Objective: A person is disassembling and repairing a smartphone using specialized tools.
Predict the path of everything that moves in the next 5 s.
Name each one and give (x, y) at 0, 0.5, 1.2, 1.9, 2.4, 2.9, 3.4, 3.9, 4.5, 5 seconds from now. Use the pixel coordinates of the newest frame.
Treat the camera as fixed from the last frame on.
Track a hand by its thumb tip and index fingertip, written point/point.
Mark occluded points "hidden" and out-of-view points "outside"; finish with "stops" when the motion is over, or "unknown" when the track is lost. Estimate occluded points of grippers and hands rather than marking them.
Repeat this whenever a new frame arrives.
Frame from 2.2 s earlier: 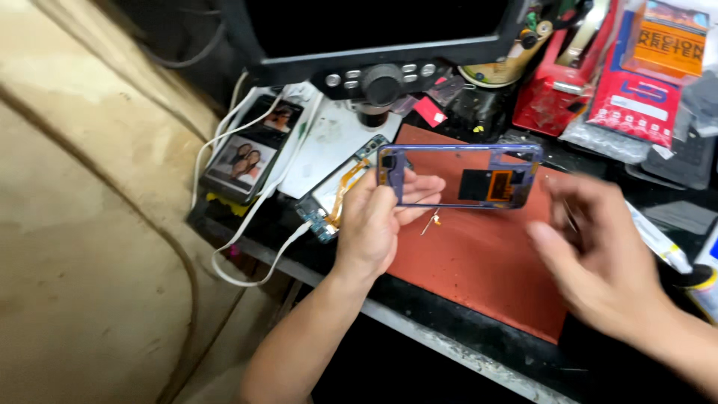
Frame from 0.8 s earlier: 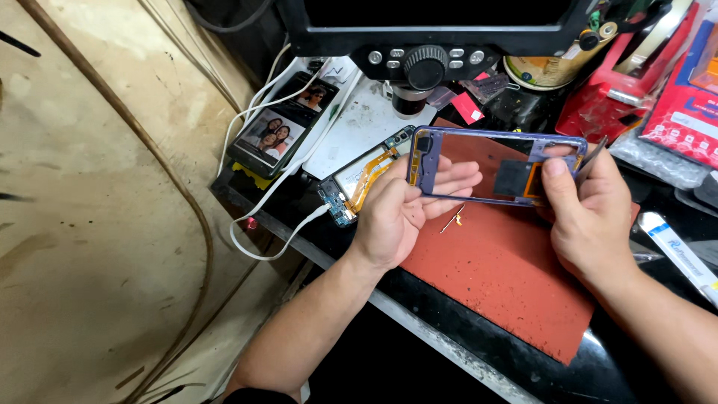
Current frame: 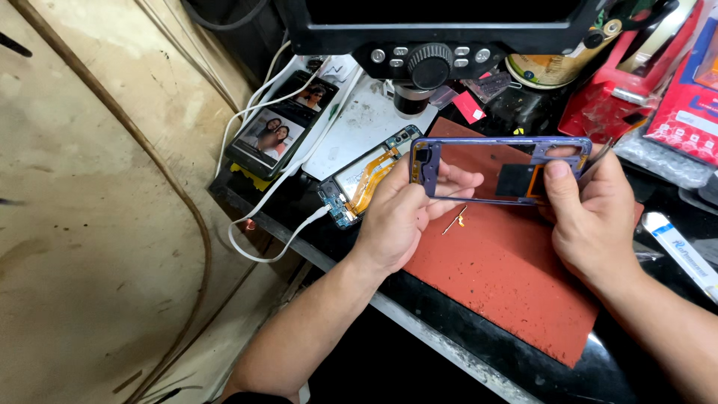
left hand: (427, 201)/(450, 173) (432, 194)/(450, 176) (430, 192)/(451, 171) (432, 192)/(455, 163) (435, 180)/(462, 160) (434, 183)/(458, 163) (432, 192)/(456, 161) (429, 184)/(460, 157) (438, 190)/(456, 161) (424, 166)/(450, 195)
right hand: (553, 164)/(555, 158) (556, 164)/(559, 160) (556, 160)/(554, 155) (562, 158)/(561, 154) (568, 155)/(565, 155) (564, 158)/(566, 154) (565, 155)/(565, 153) (568, 150)/(566, 147) (565, 152)/(565, 147) (557, 150)/(561, 123)

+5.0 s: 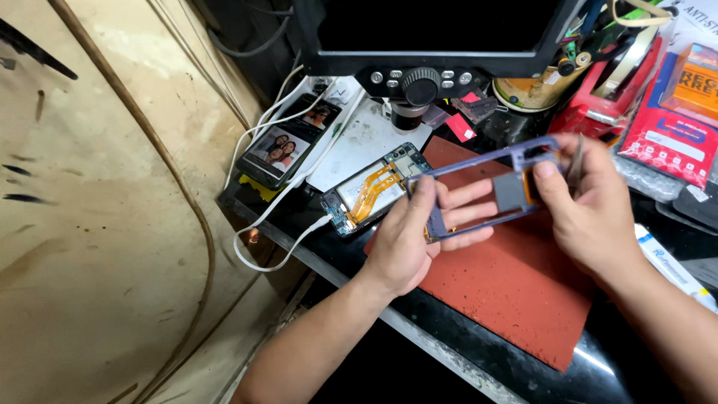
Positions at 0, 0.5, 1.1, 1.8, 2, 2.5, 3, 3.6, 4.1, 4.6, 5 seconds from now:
purple phone midframe: (488, 189) (447, 165) (450, 165) (457, 166) (459, 166) (463, 170) (459, 174) (491, 218) (495, 232) (509, 235) (509, 235)
metal tweezers: (577, 166) (461, 247) (458, 237) (465, 241) (464, 239) (467, 244) (484, 239) (507, 238) (497, 234) (492, 257) (488, 273)
left hand: (424, 178)/(448, 205) (371, 207)/(424, 206) (385, 213)/(434, 207) (393, 216)/(435, 211) (399, 215)/(436, 212) (399, 216)/(440, 215) (394, 207)/(436, 211) (426, 204)/(458, 225) (453, 226)/(418, 243) (471, 263)/(460, 270) (476, 253)/(454, 270)
right hand: (544, 166)/(547, 143) (461, 259)/(468, 237) (478, 243)/(458, 226) (462, 254)/(473, 243) (470, 247)/(471, 245) (467, 255)/(467, 250) (489, 244)/(482, 246) (495, 256)/(486, 235) (503, 246)/(497, 257) (486, 272)/(506, 290) (500, 296)/(523, 300)

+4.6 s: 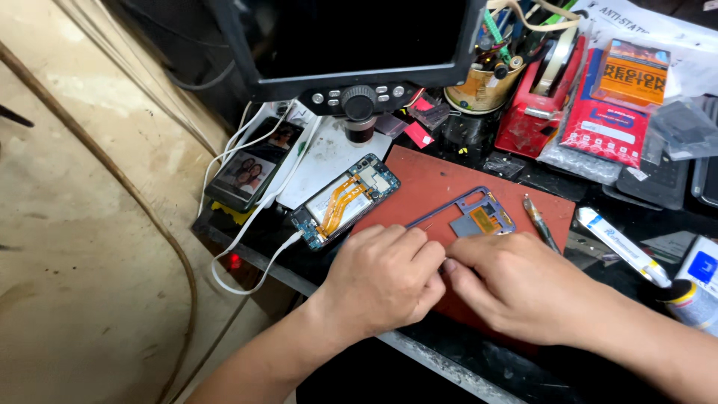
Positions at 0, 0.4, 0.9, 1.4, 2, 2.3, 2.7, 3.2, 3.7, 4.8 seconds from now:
purple phone midframe: (454, 230) (454, 230) (454, 230) (454, 230) (454, 230) (454, 230) (464, 233) (475, 210) (466, 215) (435, 235)
metal tweezers: (451, 254) (451, 270) (459, 254) (455, 244) (484, 220) (497, 197) (511, 195) (562, 153) (559, 159) (480, 262)
left hand: (430, 262)/(419, 270) (432, 252)/(414, 270) (445, 258)/(454, 235) (419, 243)/(419, 253) (425, 265)/(411, 272) (482, 319)/(461, 298) (445, 275)/(425, 204) (425, 267)/(383, 178) (401, 276)/(379, 196) (381, 243)/(383, 205)
right hand: (448, 269)/(469, 284) (463, 290)/(485, 292) (479, 271)/(476, 256) (504, 258)/(474, 234) (506, 234)/(506, 221) (506, 213)/(499, 191) (499, 209)/(500, 190) (521, 170)/(508, 164) (519, 175)/(504, 167) (458, 273)/(455, 188)

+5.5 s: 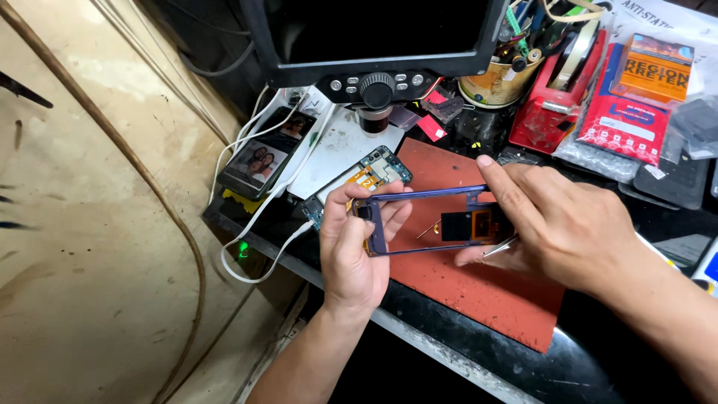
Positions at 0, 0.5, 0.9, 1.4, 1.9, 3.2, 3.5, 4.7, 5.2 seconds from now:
purple phone midframe: (433, 221) (432, 221) (439, 217) (445, 216) (448, 213) (447, 206) (449, 206) (483, 220) (374, 170)
metal tweezers: (499, 247) (500, 247) (506, 245) (511, 246) (513, 243) (514, 235) (517, 235) (572, 269) hidden
left hand: (372, 219)/(365, 197) (373, 222)/(372, 197) (380, 217)/(377, 190) (384, 212)/(383, 187) (386, 208)/(389, 183) (391, 211)/(393, 179) (386, 211)/(405, 170) (393, 200)/(405, 172) (371, 204)/(395, 160)
right hand: (451, 263)/(483, 158) (452, 258)/(482, 164) (461, 253)/(492, 161) (463, 253)/(497, 160) (466, 252)/(500, 160) (467, 239)/(506, 153) (473, 240)/(506, 151) (528, 255)/(567, 196) unknown

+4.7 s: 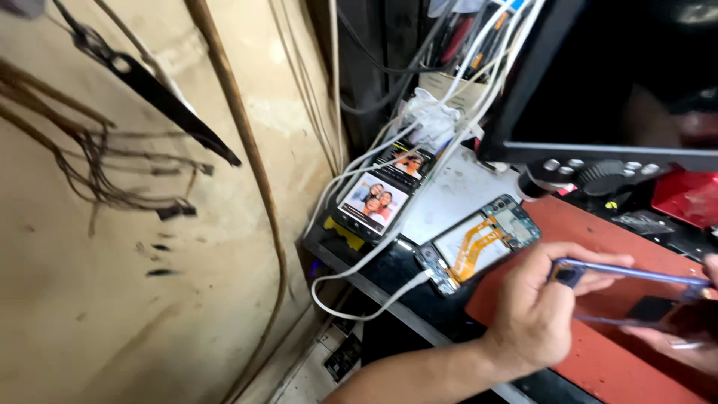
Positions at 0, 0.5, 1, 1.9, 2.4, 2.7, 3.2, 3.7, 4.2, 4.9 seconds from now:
purple phone midframe: (630, 297) (610, 283) (627, 283) (685, 279) (678, 286) (678, 289) (682, 293) (696, 295) (692, 294) (703, 296)
metal tweezers: (692, 346) hidden hidden outside outside outside outside outside outside outside
left hand: (569, 283)/(592, 258) (558, 294)/(599, 252) (575, 255)/(594, 237) (611, 256)/(648, 229) (610, 261)/(635, 239) (608, 281)/(644, 244) (609, 281)/(644, 246) (616, 297)/(661, 248) (623, 294)/(656, 247) (626, 302)/(672, 246)

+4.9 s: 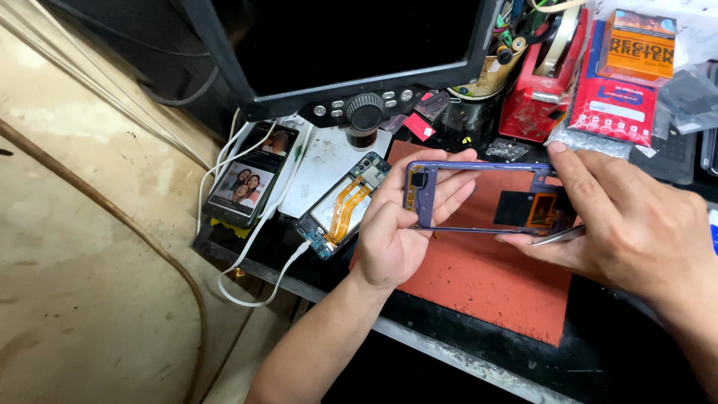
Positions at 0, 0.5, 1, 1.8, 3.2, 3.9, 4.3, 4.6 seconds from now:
purple phone midframe: (486, 198) (497, 184) (518, 163) (505, 172) (512, 185) (495, 206) stops
metal tweezers: (558, 236) (574, 227) (588, 209) (571, 218) (590, 224) (557, 242) (552, 244) (560, 239)
left hand: (419, 219)/(444, 159) (423, 219)/(424, 136) (440, 188)/(447, 141) (441, 197)/(458, 165) (427, 190)/(435, 133) (429, 183)/(454, 177) (427, 195)/(451, 186) (425, 200)/(460, 174)
right hand: (504, 236)/(554, 141) (514, 228)/(574, 135) (530, 206)/(600, 115) (512, 220)/(579, 126) (527, 230)/(582, 131) (510, 242)/(545, 158) (508, 243)/(541, 161) (514, 240)/(546, 154)

